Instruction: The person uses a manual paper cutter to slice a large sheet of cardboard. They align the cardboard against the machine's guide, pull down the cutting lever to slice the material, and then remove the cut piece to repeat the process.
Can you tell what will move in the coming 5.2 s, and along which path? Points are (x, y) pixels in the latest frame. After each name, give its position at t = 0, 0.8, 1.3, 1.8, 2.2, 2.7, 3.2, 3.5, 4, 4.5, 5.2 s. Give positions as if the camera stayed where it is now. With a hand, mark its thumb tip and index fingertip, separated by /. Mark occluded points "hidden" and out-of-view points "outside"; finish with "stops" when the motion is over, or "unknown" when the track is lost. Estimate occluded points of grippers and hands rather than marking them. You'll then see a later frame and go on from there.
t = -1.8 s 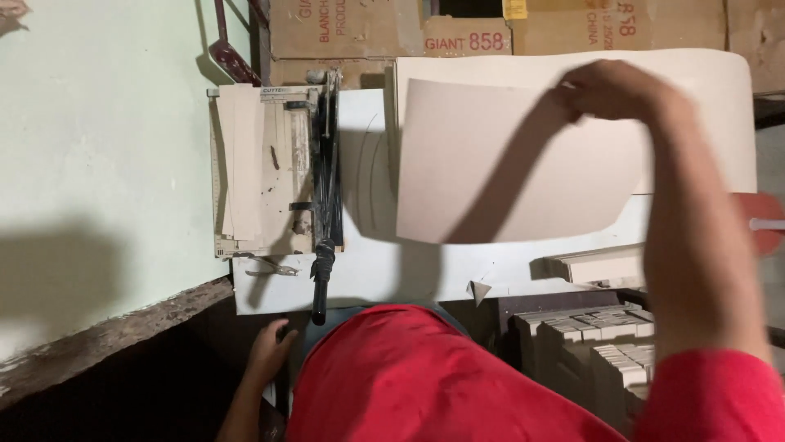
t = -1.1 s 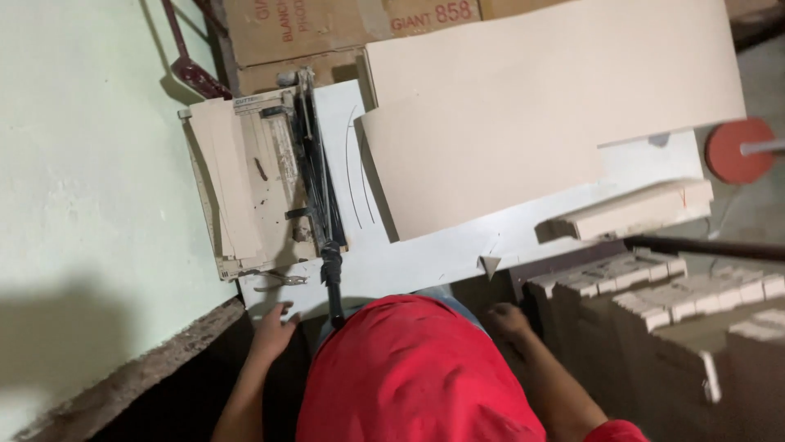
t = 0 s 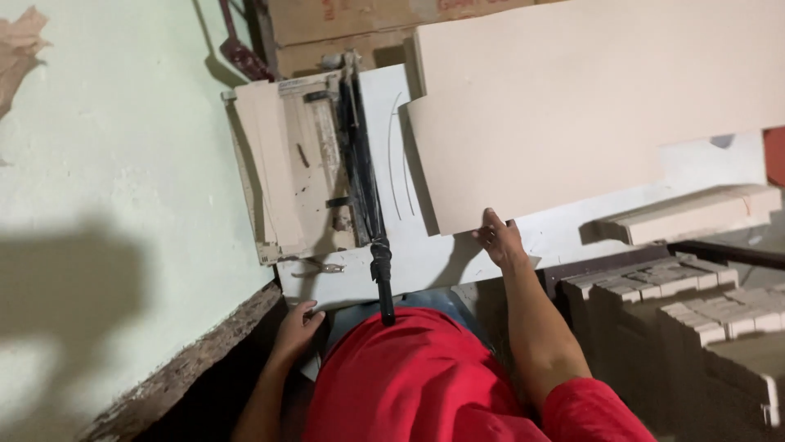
large beige cardboard sheet: (537, 141) (488, 157) (465, 148) (457, 138) (455, 136) (453, 132) (461, 133) (461, 133) (461, 133) (461, 133) (473, 136)
black-handled cutter lever: (374, 211) (374, 211) (374, 211) (374, 211) (374, 211) (374, 211) (365, 182) (374, 180) (375, 182) (384, 206) (384, 206)
narrow cardboard strip: hidden hidden hidden hidden hidden hidden hidden hidden (360, 152) (339, 179) (271, 162)
left hand: (323, 313)/(315, 304) (311, 310)/(304, 300) (313, 305)/(308, 295) (348, 250)/(345, 239) (366, 194)/(362, 150) (361, 199)/(347, 159) (361, 200)/(353, 153) (360, 199)/(357, 153) (359, 200)/(355, 151) (358, 222)/(351, 233) (288, 159)/(245, 148)
right hand: (488, 210)/(501, 218) (442, 227)/(447, 231) (411, 223)/(414, 225) (409, 212)/(407, 219) (407, 208)/(405, 216) (404, 207)/(406, 219) (355, 272)/(381, 230) (380, 276)/(390, 240) (375, 273)/(390, 237) (398, 242)/(404, 236) (448, 196)/(462, 210)

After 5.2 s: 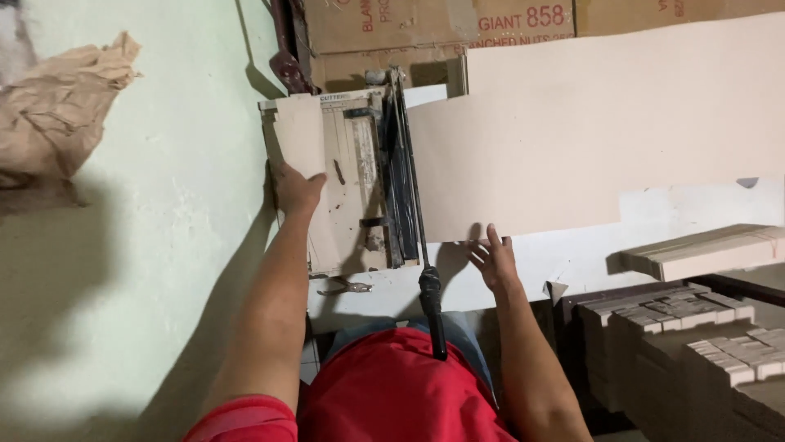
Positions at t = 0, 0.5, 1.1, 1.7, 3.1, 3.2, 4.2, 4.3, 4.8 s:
large beige cardboard sheet: (515, 165) (496, 167) (492, 158) stops
black-handled cutter lever: (423, 233) (423, 233) (423, 233) (413, 202) (417, 229) stops
narrow cardboard strip: hidden hidden hidden hidden hidden hidden (398, 174) (397, 189) (308, 176)
left hand: (325, 177)/(279, 163) (317, 164)/(284, 151) (407, 221)/(396, 171) (396, 224)/(392, 176) (402, 222)/(393, 174) (401, 226)/(391, 176) (411, 230)/(408, 217) (408, 235)/(402, 240) (339, 215)/(329, 193)
right hand: (489, 225)/(498, 236) (460, 236)/(460, 241) (460, 226)/(460, 235) (417, 297)/(427, 263) (467, 226)/(466, 231) (464, 225)/(463, 236) (444, 273)/(441, 251) (448, 261)/(441, 253) (475, 240)/(485, 246)

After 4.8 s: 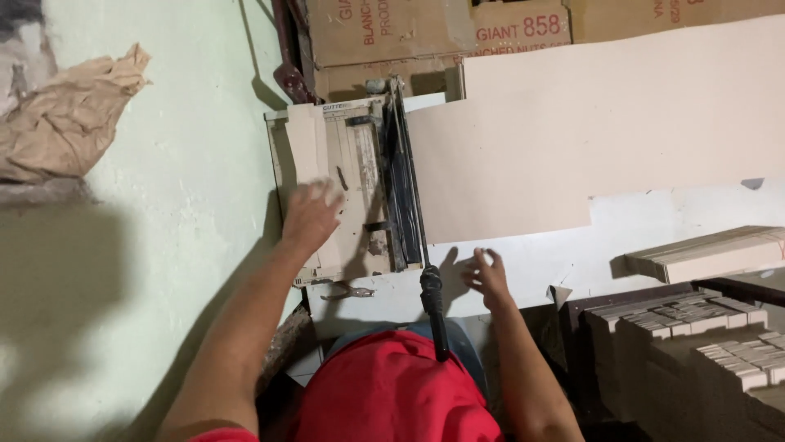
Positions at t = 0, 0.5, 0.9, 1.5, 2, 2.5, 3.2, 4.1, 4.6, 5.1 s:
large beige cardboard sheet: (498, 167) (484, 183) (482, 166) (480, 160) (480, 160) (485, 167) (485, 166) (474, 180) (467, 172) (473, 174)
black-handled cutter lever: (423, 238) (423, 238) (423, 238) (420, 222) (419, 219) (421, 233) (421, 233) (421, 233) (421, 233) (415, 216)
narrow cardboard strip: hidden hidden hidden hidden (398, 165) (389, 207) (308, 179) stops
left hand: (343, 221)/(334, 199) (336, 208)/(309, 167) (407, 229)/(397, 180) (400, 233)/(393, 190) (399, 230)/(398, 185) (407, 258)/(402, 266) (324, 220)/(322, 226) (376, 222)/(370, 187) (402, 234)/(392, 188) (401, 234)/(393, 191)
right hand: (477, 244)/(488, 251) (473, 252)/(476, 255) (464, 237)/(462, 240) (405, 295)/(430, 258) (411, 296)/(432, 266) (422, 245)/(422, 224) (407, 236)/(404, 220) (461, 248)/(464, 253) (455, 236)/(452, 245) (408, 302)/(428, 264)

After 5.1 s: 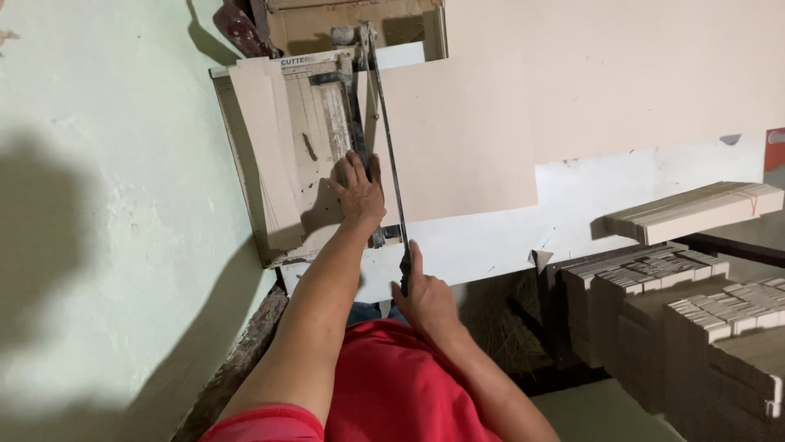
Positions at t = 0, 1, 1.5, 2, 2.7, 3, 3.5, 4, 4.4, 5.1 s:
black-handled cutter lever: (397, 192) (404, 211) (403, 204) (403, 204) (403, 204) (403, 204) (396, 194) (402, 205) (403, 211) (403, 203)
narrow cardboard strip: hidden (381, 153) (270, 146) (273, 150) (271, 143) (271, 143) (271, 143) (271, 143) (271, 143) hidden
narrow cardboard strip: hidden hidden hidden hidden hidden hidden hidden (379, 139) (343, 173) (260, 160)
left hand: (382, 209)/(371, 161) (395, 208)/(394, 206) (312, 209)/(308, 205) (292, 170)/(250, 149) (373, 188)/(363, 142) (383, 205)/(370, 147) (377, 204)/(370, 149) (392, 198)/(389, 164) (379, 223)/(376, 226) (299, 176)/(251, 139)
right hand: (395, 288)/(414, 245) (417, 276)/(423, 246) (451, 234)/(451, 233) (473, 203)/(472, 213) (443, 212)/(440, 216) (440, 207)/(435, 218) (392, 288)/(412, 244) (405, 284)/(429, 243) (415, 279)/(419, 252) (453, 241)/(456, 242)

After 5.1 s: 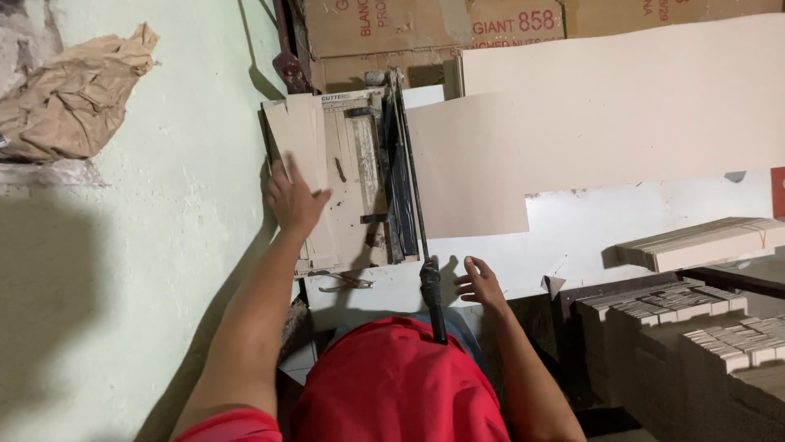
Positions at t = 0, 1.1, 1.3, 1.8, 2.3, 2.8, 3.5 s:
large beige cardboard sheet: (467, 167) (452, 177) (450, 166) stops
black-handled cutter lever: (422, 226) (422, 226) (422, 226) (422, 226) (413, 202) (413, 196) (423, 228)
narrow cardboard strip: (299, 176) (306, 160) (306, 160) (306, 160) (306, 160) (306, 160) hidden
narrow cardboard strip: hidden hidden hidden hidden hidden (397, 166) (315, 170)
left hand: (331, 191)/(294, 157) (373, 199)/(365, 166) (391, 212)/(385, 176) (398, 216)/(391, 169) (399, 220)/(394, 173) (396, 220)/(392, 174) (355, 231)/(339, 234)
right hand: (466, 257)/(469, 261) (461, 240)/(463, 246) (454, 229)/(456, 237) (438, 235)/(438, 245) (417, 287)/(427, 258) (414, 291)/(429, 257) (447, 264)/(440, 256)

